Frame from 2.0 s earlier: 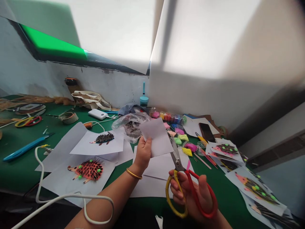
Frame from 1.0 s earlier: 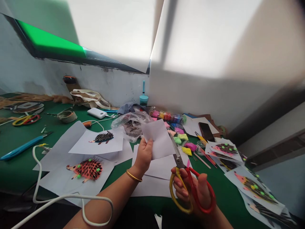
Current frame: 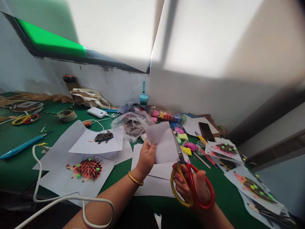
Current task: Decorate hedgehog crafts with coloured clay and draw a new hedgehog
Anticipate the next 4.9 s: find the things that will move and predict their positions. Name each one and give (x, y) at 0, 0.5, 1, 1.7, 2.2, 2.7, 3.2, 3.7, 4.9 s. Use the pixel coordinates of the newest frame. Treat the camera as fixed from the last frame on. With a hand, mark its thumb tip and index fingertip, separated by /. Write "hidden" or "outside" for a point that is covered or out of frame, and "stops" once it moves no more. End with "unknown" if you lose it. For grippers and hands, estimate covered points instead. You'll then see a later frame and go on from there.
small white paper sheet: (162, 142) (163, 144) (167, 148) (166, 149) (167, 150) (157, 141) (158, 144) (160, 147) (166, 148)
left hand: (156, 142)/(157, 139) (157, 143)/(158, 140) (160, 146)/(161, 144) (160, 147)/(161, 145) (161, 148)/(162, 146) (152, 140)/(152, 138) (153, 143)/(154, 140) (156, 146)/(157, 144) (161, 149)/(161, 152)
right hand: (202, 170)/(177, 168) (204, 169)/(175, 167) (203, 165)/(183, 171) (207, 168)/(183, 169) (202, 166)/(184, 167) (213, 184)/(211, 177) (216, 185)/(215, 178) (197, 159)/(196, 160) (169, 146)/(169, 144)

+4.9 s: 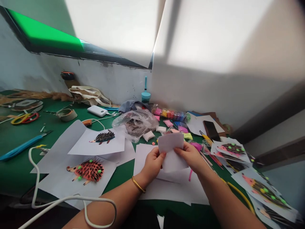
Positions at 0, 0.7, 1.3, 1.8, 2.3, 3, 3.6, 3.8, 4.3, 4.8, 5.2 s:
small white paper sheet: (172, 151) (171, 166) (169, 166) (170, 164) stops
white marker pen with blue end: hidden hidden hidden hidden (164, 134) (177, 143) (180, 148) (170, 161) (177, 161) stops
left hand: (166, 151)/(166, 153) (165, 176)/(171, 171) (165, 183)/(167, 168) (164, 182)/(167, 168) (166, 183)/(165, 168) (159, 172)/(161, 156) (168, 183)/(166, 162) (162, 162)/(164, 152) (166, 165)/(160, 164) (167, 166)/(160, 167) (167, 166)/(161, 167)
right hand: (174, 148)/(173, 145) (169, 161)/(165, 150) (174, 175)/(167, 163) (186, 164)/(181, 158) (166, 138)/(165, 140) (181, 146)/(178, 141) (180, 149)/(181, 148) (172, 161)/(169, 160) (170, 157)/(171, 162) (173, 157)/(173, 162) (173, 157)/(175, 162)

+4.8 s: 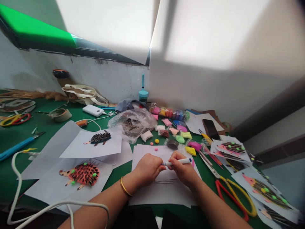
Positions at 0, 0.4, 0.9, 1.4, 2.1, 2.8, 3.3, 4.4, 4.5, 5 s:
white marker pen with blue end: (177, 162) (178, 162) (189, 152) (178, 160) (169, 169) (166, 169) (166, 170) (171, 166) (172, 166) (168, 171)
left hand: (166, 168)/(159, 169) (166, 168)/(160, 169) (154, 154)/(150, 162) (155, 171)/(156, 171) (154, 170)/(153, 173) stops
right hand: (171, 158)/(172, 163) (172, 158)/(173, 163) (185, 146)/(188, 153) (176, 158)/(172, 156) (166, 168)/(166, 170) (164, 170)/(163, 171) (164, 170)/(163, 171) (169, 165)/(168, 167) (169, 165)/(169, 167) (165, 170)/(165, 172)

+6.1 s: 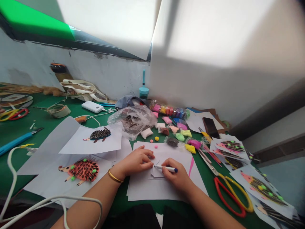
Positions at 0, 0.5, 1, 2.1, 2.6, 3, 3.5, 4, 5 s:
white marker pen with blue end: (166, 168) (168, 168) (171, 168) (173, 163) (172, 163) (174, 163) stops
right hand: (164, 169)/(163, 170) (166, 169)/(165, 170) (169, 168)/(169, 170) (169, 162)/(169, 165) (169, 162)/(169, 164) (171, 162)/(171, 164) stops

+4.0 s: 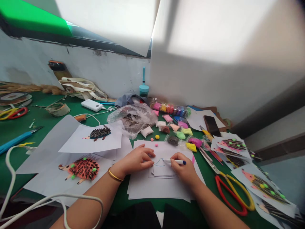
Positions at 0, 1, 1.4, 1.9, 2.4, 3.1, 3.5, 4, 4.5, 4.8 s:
white marker pen with blue end: (175, 162) (176, 163) (173, 163) (173, 163) (174, 161) (181, 167) (179, 168) (180, 168) (191, 166) (182, 163)
right hand: (172, 160)/(171, 162) (172, 161)/(172, 163) (170, 161)/(170, 164) (170, 161)/(170, 164) (170, 160)/(170, 162) (177, 164)/(178, 167) (175, 166)/(175, 169) (177, 166)/(177, 169) (188, 164)/(189, 167) (179, 161)/(178, 163)

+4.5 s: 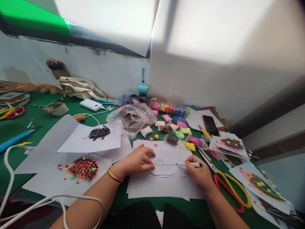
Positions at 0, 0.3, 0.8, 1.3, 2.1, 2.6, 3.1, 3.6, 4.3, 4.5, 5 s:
white marker pen with blue end: (190, 165) (181, 162) (171, 160) (178, 156) (191, 165) (194, 165) (193, 165) (224, 136) hidden hidden hidden
right hand: (187, 163)/(188, 166) (178, 160)/(177, 162) (169, 160)/(167, 161) (174, 156)/(174, 156) (188, 164)/(187, 166) (189, 163)/(189, 167) (189, 163)/(189, 166) (217, 134)/(216, 131) (204, 126)/(213, 123) stops

